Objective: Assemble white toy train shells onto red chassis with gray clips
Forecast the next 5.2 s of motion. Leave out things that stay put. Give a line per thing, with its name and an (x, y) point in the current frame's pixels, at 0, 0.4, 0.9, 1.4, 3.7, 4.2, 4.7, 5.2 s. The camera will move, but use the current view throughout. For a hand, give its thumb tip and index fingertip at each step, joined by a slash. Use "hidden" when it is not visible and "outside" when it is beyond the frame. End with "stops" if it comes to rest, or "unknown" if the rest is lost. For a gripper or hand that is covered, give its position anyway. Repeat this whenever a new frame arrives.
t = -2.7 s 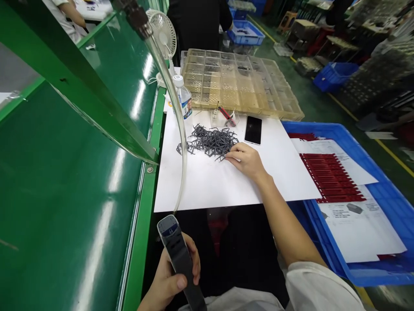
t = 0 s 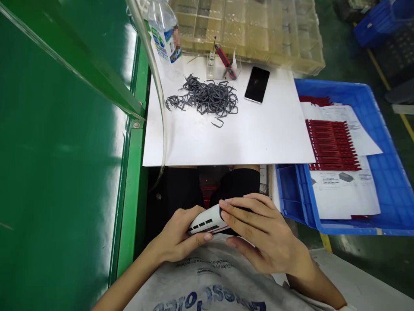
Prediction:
white toy train car with red stripe: (207, 222) (221, 228) (230, 239) (232, 243) hidden hidden hidden hidden
gray U-shaped clip: (221, 212) (241, 219) (252, 232) (249, 232) hidden hidden hidden hidden
red train chassis: hidden hidden hidden hidden outside (248, 139) (231, 148) (229, 147)
left hand: (213, 234)/(211, 225) (224, 238)/(223, 227) (230, 249)/(229, 234) (237, 256)/(231, 243) (239, 212)/(248, 184) (204, 161)/(212, 145) (213, 156)/(217, 150) (214, 150)/(218, 144)
right hand: (230, 238)/(218, 213) (245, 234)/(244, 221) (257, 246)/(252, 235) (255, 251)/(251, 240) outside (251, 167)/(250, 161) (250, 98)/(255, 88) (247, 98)/(259, 81)

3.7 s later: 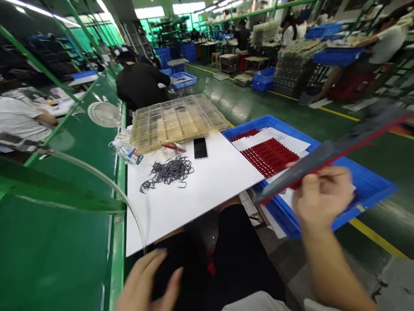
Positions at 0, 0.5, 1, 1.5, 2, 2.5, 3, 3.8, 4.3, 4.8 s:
red train chassis: (330, 154) (188, 195) (191, 202) (192, 201) (186, 194) (185, 195) (179, 197) (177, 202) stops
left hand: (192, 260)/(181, 233) (169, 225)/(170, 210) (180, 216)/(182, 208) (181, 210)/(184, 202) (177, 201)/(178, 195) (177, 201)/(178, 195) (182, 203)/(179, 192) (193, 210)/(194, 202) stops
right hand: (299, 174)/(309, 175) (188, 217)/(194, 210) (194, 161)/(196, 153) (193, 161)/(197, 148) (193, 163)/(196, 153) (194, 164)/(195, 152) (194, 165)/(196, 151) (203, 144)/(208, 144) (205, 146)/(210, 146) (207, 147)/(209, 147)

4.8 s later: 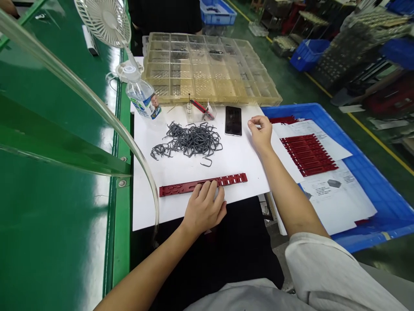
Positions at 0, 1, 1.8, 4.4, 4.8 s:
right hand: (247, 122)/(249, 123) (259, 113)/(254, 127) (267, 110)/(261, 129) unknown

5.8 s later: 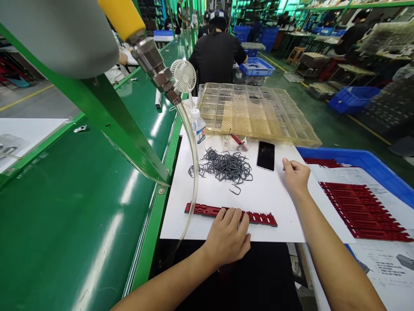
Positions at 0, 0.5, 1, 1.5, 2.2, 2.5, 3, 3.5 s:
red train chassis: (231, 214) (232, 207) (230, 211) (229, 218) (229, 205) (226, 217) stops

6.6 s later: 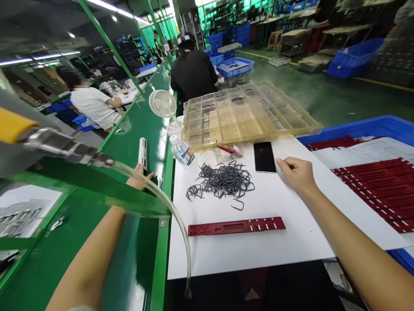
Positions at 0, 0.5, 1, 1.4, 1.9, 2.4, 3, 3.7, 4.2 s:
yellow air blow gun with hose: (13, 126) (44, 91) hidden outside outside outside outside hidden (1, 42)

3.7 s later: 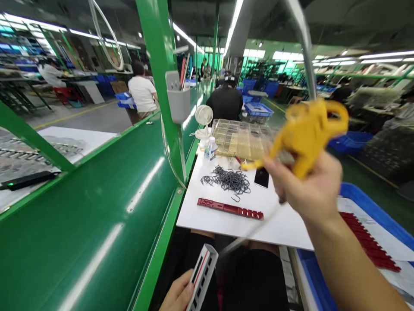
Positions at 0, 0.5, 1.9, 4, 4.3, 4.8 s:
red train chassis: (230, 209) (230, 209) (230, 209) (233, 308) (217, 299) (199, 286)
white toy train shell with red stripe: (201, 281) (200, 290) (269, 239) (237, 283) (222, 273) (199, 273)
yellow air blow gun with hose: (304, 134) (187, 77) hidden hidden hidden hidden
left hand: (191, 279)/(202, 270) (194, 292)/(202, 277) (242, 240)/(241, 229) (204, 289)/(216, 262) (214, 286)/(209, 238) (214, 278)/(204, 273)
right hand: (263, 158)/(268, 156) (192, 116)/(197, 104) (304, 255)/(306, 237) (270, 306)/(266, 280) (256, 310)/(243, 292) (244, 208)/(240, 205)

